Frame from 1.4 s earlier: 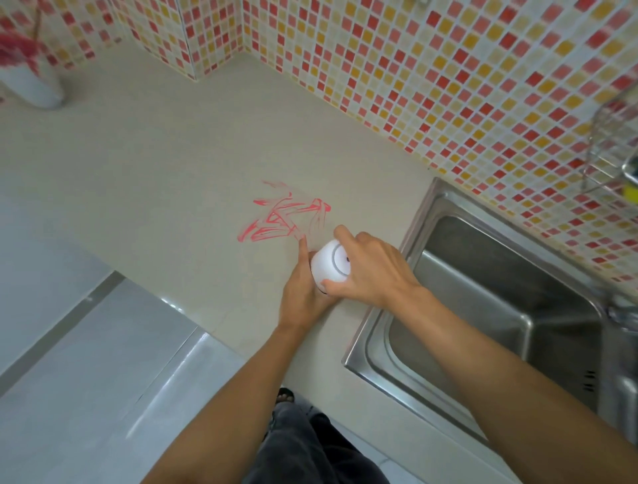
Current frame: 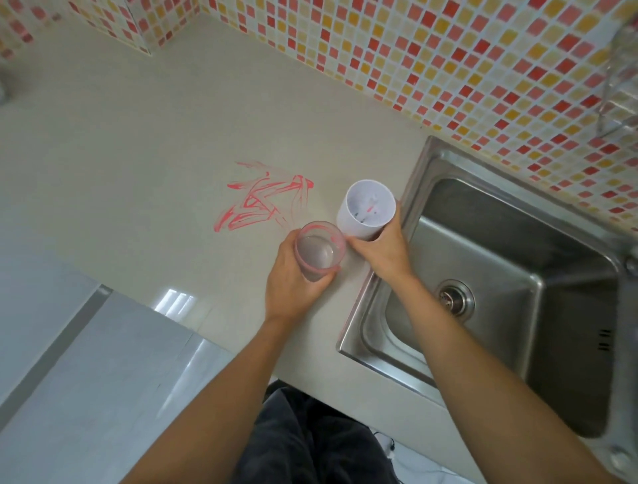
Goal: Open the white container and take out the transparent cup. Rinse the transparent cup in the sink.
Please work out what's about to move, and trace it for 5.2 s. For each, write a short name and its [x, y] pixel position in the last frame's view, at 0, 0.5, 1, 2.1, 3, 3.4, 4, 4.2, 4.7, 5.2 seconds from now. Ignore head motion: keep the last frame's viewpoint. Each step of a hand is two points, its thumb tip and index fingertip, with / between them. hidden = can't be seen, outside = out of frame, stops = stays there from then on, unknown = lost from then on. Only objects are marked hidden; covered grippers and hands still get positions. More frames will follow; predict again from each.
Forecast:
transparent cup: [319, 250] [333, 269] [448, 324] [503, 302] outside outside outside outside outside outside
chrome faucet handle: outside outside outside outside [637, 271] outside [632, 270] outside outside outside
left hand: [340, 268]/[302, 231] [356, 288]/[320, 248] [441, 341]/[443, 299] [465, 307]/[508, 282] outside outside outside outside outside outside
right hand: [343, 240]/[378, 199] [437, 351]/[468, 324] [508, 382]/[533, 367] [524, 373]/[546, 361] [632, 291]/[628, 267] outside [617, 277]/[613, 264] outside outside outside

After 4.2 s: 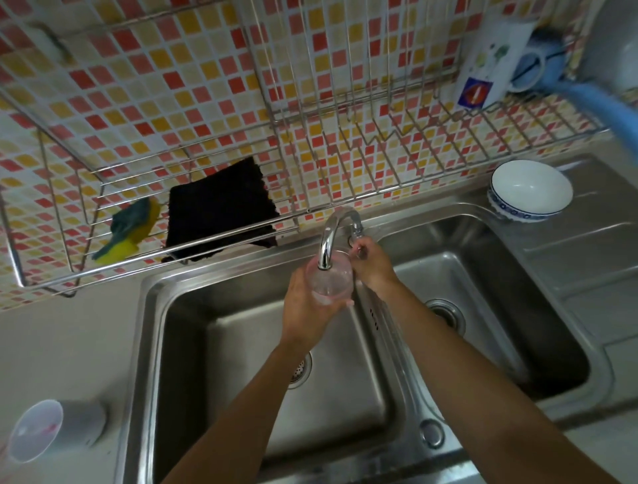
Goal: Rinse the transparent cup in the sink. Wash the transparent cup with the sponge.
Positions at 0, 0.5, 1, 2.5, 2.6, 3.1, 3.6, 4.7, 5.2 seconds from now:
transparent cup: [330, 278] [326, 278] [321, 279] [284, 371] [285, 372] [290, 373] [241, 383] [108, 367] [106, 362]
yellow and green sponge: [128, 231] [128, 231] [128, 231] [128, 231] [128, 231] [128, 231] [128, 231] [9, 246] [134, 371]
left hand: [353, 302]/[320, 263] [350, 299]/[317, 263] [346, 298]/[314, 263] [256, 404]/[272, 357] [256, 406]/[275, 358] [269, 407]/[281, 358] [253, 416]/[222, 374] [117, 390]/[81, 345] [116, 383]/[92, 339]
right hand: [348, 260]/[351, 253] [355, 236]/[355, 250] [368, 274]/[380, 255] [371, 345]/[368, 307] [371, 345]/[368, 306] [372, 346]/[369, 308] [345, 340]/[344, 312] [6, 231]/[6, 192] [149, 374]/[123, 359]

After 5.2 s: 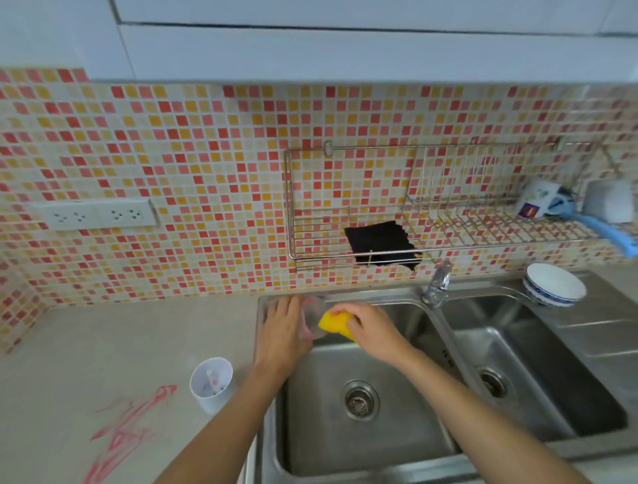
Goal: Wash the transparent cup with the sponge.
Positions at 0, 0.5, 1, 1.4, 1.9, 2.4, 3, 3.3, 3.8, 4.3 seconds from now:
transparent cup: [312, 317] [330, 312] [348, 315] [348, 315] [341, 302] [342, 309] [345, 314] [342, 316] [340, 316] [336, 316]
yellow and green sponge: [337, 323] [350, 330] [362, 319] [360, 324] [362, 321] [349, 326] [355, 312] [350, 324] [347, 332] [346, 330]
left hand: [315, 334]/[307, 301] [325, 328]/[323, 297] [349, 330]/[345, 291] [350, 334]/[351, 290] [353, 328]/[337, 283] [349, 324]/[347, 286] [351, 326]/[352, 286] [348, 335]/[346, 296] [348, 338]/[346, 298] [339, 333]/[343, 295]
right hand: [352, 324]/[331, 314] [349, 337]/[340, 322] [372, 331]/[356, 323] [371, 342]/[361, 329] [359, 320]/[348, 312] [361, 329]/[345, 322] [367, 330]/[354, 322] [362, 332]/[347, 327] [361, 338]/[348, 337] [359, 337]/[343, 331]

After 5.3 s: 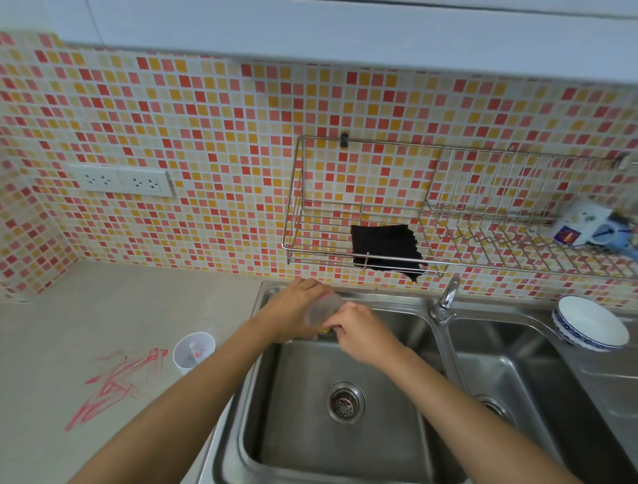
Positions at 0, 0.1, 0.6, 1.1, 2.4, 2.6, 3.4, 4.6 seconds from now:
transparent cup: [323, 310] [325, 306] [321, 318] [324, 313] [310, 320] [316, 312] [320, 317] [318, 307]
yellow and green sponge: [327, 329] [334, 310] [325, 336] [334, 324] [324, 325] [326, 320] [332, 322] [334, 334]
left hand: [326, 331]/[335, 289] [329, 327]/[337, 286] [322, 338]/[330, 296] [324, 338]/[334, 290] [308, 343]/[325, 296] [320, 345]/[325, 291] [316, 334]/[335, 291] [323, 335]/[326, 286]
right hand: [338, 324]/[321, 323] [341, 324]/[328, 321] [342, 337]/[322, 334] [342, 346]/[329, 335] [338, 356]/[321, 341] [340, 347]/[323, 331] [348, 343]/[326, 334] [330, 327]/[318, 318]

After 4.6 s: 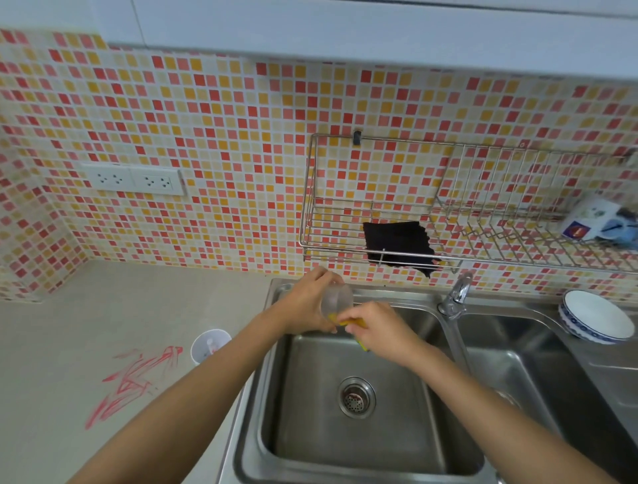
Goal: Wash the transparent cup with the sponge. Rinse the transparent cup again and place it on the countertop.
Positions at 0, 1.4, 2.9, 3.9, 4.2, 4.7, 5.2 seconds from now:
transparent cup: [336, 302] [319, 311] [353, 324] [456, 319] [452, 331] [445, 346] [434, 341]
yellow and green sponge: [352, 329] [346, 339] [343, 241] stops
left hand: [342, 330]/[343, 282] [323, 334]/[327, 285] [367, 346]/[350, 307] [471, 341]/[451, 308] [467, 346]/[443, 318] [460, 356]/[437, 330] [451, 356]/[425, 329]
right hand: [348, 323]/[336, 314] [350, 334]/[335, 324] [416, 318]/[409, 308] [454, 333]/[446, 308] [452, 343]/[447, 308] stops

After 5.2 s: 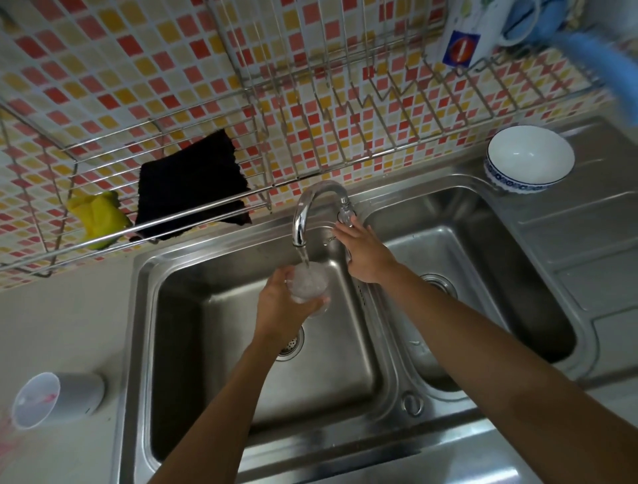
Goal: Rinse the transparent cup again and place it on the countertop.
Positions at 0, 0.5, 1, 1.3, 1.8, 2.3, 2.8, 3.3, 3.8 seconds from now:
transparent cup: [308, 285] [317, 280] [299, 293] [302, 290] [290, 290] [245, 363] [230, 398] [218, 392] [179, 462]
left hand: [329, 298]/[299, 272] [337, 295]/[305, 265] [319, 308]/[285, 277] [321, 307]/[288, 276] [312, 307]/[274, 276] [261, 388]/[230, 346] [230, 428]/[234, 384] [234, 417]/[257, 388] [195, 448]/[163, 413]
right hand: [352, 260]/[334, 225] [346, 254]/[336, 236] [324, 228]/[335, 233] [348, 214]/[348, 221] [350, 215]/[347, 220] [304, 379]/[318, 337] [300, 400]/[310, 364] [299, 400]/[309, 364] [290, 405]/[307, 362]

